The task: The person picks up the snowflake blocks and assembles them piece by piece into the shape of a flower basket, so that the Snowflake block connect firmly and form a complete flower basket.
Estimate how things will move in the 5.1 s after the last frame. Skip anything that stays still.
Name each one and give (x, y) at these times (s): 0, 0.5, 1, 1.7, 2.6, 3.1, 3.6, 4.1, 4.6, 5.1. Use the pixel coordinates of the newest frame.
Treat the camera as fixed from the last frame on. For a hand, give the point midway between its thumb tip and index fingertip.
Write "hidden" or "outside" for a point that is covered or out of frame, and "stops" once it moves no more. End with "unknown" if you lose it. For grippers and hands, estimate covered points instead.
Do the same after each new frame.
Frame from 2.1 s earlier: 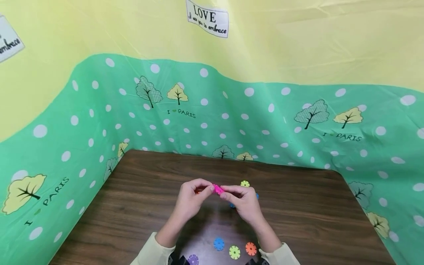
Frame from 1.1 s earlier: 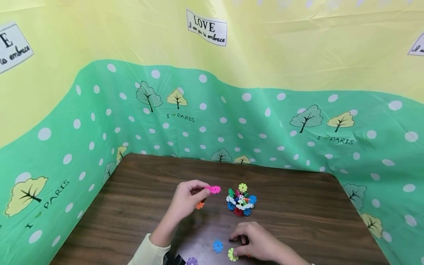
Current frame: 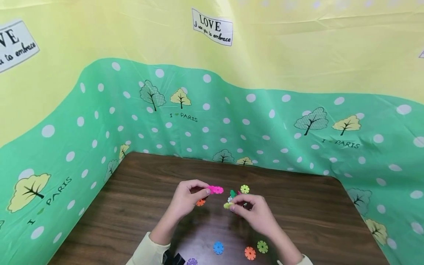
pink and orange snowflake block chain: (209, 193) (212, 193) (214, 194) (214, 195) (219, 194) (224, 189) (218, 196) (207, 193) stops
yellow-green snowflake block: (228, 205) (232, 190) (232, 191) (231, 193) (232, 193) (240, 187) (231, 193) (223, 187) (215, 180) (216, 180)
blue snowflake block: (219, 248) (219, 248) (219, 248) (219, 248) (219, 248) (219, 248) (219, 248) (219, 248) (217, 248) (215, 237)
left hand: (217, 191) (219, 192) (220, 192) (221, 193) (226, 195) (222, 192) (224, 194) (215, 188) stops
right hand: (237, 208) (241, 192) (241, 193) (239, 194) (238, 197) (246, 190) (238, 196) (226, 230) (221, 249) (221, 238)

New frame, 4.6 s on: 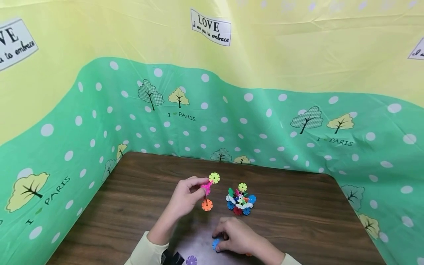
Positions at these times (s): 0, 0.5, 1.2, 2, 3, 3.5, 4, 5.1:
pink and orange snowflake block chain: (206, 192) (206, 192) (208, 193) (211, 196) (215, 202) (213, 203) (210, 208) (193, 188)
yellow-green snowflake block: (214, 178) (215, 178) (218, 180) (222, 183) (224, 187) (222, 187) (219, 193) (206, 176)
blue snowflake block: (216, 245) (214, 234) (232, 184) (232, 184) (235, 187) (232, 187) (228, 192) (215, 177)
left hand: (213, 186) (214, 185) (216, 184) (221, 188) (226, 194) (224, 191) (224, 193) (210, 180)
right hand: (220, 246) (220, 235) (241, 187) (241, 187) (242, 190) (239, 190) (236, 194) (217, 219)

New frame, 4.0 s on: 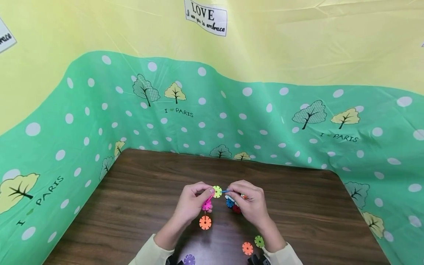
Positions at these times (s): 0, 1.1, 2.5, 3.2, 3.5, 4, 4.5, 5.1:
pink and orange snowflake block chain: (207, 208) (190, 187) (192, 185) (201, 188) (201, 191) stops
yellow-green snowflake block: (217, 192) (203, 174) (203, 172) (214, 178) (215, 181) (216, 182) (216, 183) (216, 185)
blue snowflake block: (226, 191) (212, 175) (212, 172) (223, 180) (224, 184) (224, 184) stops
purple snowflake block: (189, 260) (189, 260) (211, 204) (231, 183) stops
left hand: (222, 193) (208, 179) (208, 174) (219, 181) (220, 185) (221, 183) (222, 185) (222, 187)
right hand: (234, 194) (214, 219) (217, 206) (239, 184) (237, 186) stops

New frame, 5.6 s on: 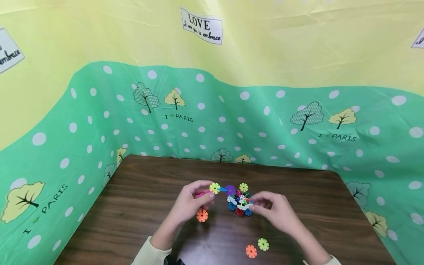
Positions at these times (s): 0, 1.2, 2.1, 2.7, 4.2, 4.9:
pink and orange snowflake block chain: (201, 199) (201, 206) (204, 211) (211, 216) (202, 212) (213, 207)
yellow-green snowflake block: (215, 188) (206, 186) (202, 192) (207, 197) (211, 197) (224, 193)
blue snowflake block: (223, 190) (214, 184) (210, 188) (213, 192) (220, 197) (231, 194)
purple snowflake block: (231, 190) (220, 182) (215, 184) (219, 187) (226, 197) (238, 194)
yellow-green snowflake block: (263, 244) (260, 241) (229, 190) (229, 190) (231, 205) (241, 201)
left hand: (220, 191) (215, 187) (220, 188) (225, 187) (231, 196) (232, 192)
right hand: (256, 208) (265, 243) (238, 192) (238, 191) (237, 199) (247, 196)

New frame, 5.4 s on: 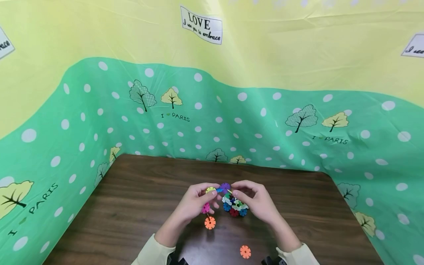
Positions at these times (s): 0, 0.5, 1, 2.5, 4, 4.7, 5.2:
pink and orange snowflake block chain: (207, 210) (201, 201) (203, 201) (208, 208) (224, 180) stops
yellow-green snowflake block: (211, 191) (201, 183) (199, 183) (207, 190) (239, 173) (241, 178) (239, 177)
blue snowflake block: (219, 190) (207, 179) (204, 178) (214, 187) (246, 177) (249, 182) (246, 181)
purple snowflake block: (225, 188) (212, 175) (209, 173) (219, 181) (253, 179) (254, 184) (252, 182)
yellow-green snowflake block: (231, 193) (220, 177) (217, 173) (227, 184) (254, 186) (254, 190) (252, 187)
orange snowflake block: (245, 252) (245, 252) (243, 251) (237, 188) (256, 191) (256, 195) (255, 191)
left hand: (226, 190) (213, 180) (212, 179) (222, 186) (229, 191) stops
right hand: (239, 190) (246, 220) (248, 249) (244, 186) (263, 194) (263, 198) (262, 193)

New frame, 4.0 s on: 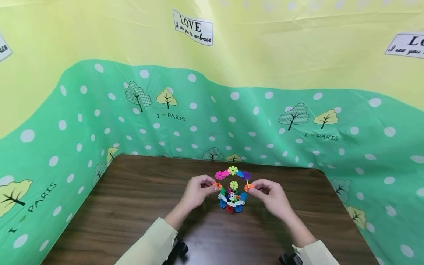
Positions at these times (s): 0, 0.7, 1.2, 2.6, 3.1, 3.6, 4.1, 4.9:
pink and orange snowflake block chain: (219, 177) (222, 181) (220, 180) (221, 180) (221, 181) (220, 185) stops
yellow-green snowflake block: (233, 171) (236, 176) (234, 175) (234, 178) (234, 179) (233, 182) (232, 183) (231, 186)
blue snowflake block: (240, 174) (243, 180) (240, 178) (241, 182) (241, 181) (240, 184) stops
purple snowflake block: (247, 176) (248, 181) (246, 179) (247, 184) (247, 183) (246, 186) stops
yellow-green snowflake block: (248, 183) (248, 187) (247, 184) (247, 189) (246, 189) (246, 191) stops

